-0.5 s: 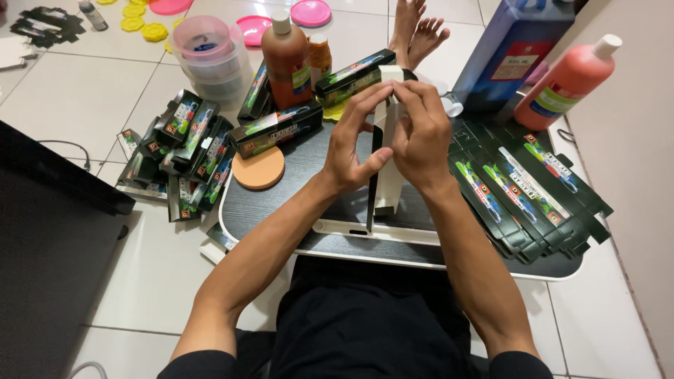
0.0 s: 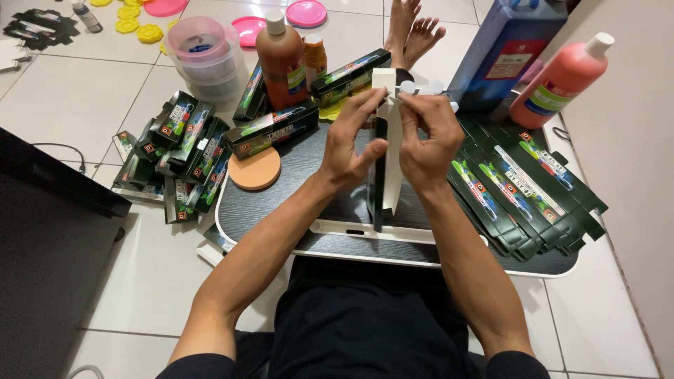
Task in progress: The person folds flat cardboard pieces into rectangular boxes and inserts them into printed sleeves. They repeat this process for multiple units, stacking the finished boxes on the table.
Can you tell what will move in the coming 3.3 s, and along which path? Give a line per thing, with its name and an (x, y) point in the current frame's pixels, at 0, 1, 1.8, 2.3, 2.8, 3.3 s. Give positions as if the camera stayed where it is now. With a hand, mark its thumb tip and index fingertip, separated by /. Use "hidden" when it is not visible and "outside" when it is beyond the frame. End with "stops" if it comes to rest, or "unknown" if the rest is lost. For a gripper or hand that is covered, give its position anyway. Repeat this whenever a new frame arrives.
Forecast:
dark green printed cardboard box: (385, 151) (384, 164) (383, 164) (406, 151) (407, 124) (400, 112)
left hand: (386, 146)/(385, 88) (382, 119)/(336, 80) (380, 120)/(367, 94) (385, 122)/(379, 107) (397, 134)/(394, 123) (386, 148)/(385, 144)
right hand: (405, 101)/(399, 92) (385, 116)/(390, 107) (379, 118)/(386, 104) (426, 101)/(405, 100) (414, 137)/(416, 143) (403, 137)/(418, 127)

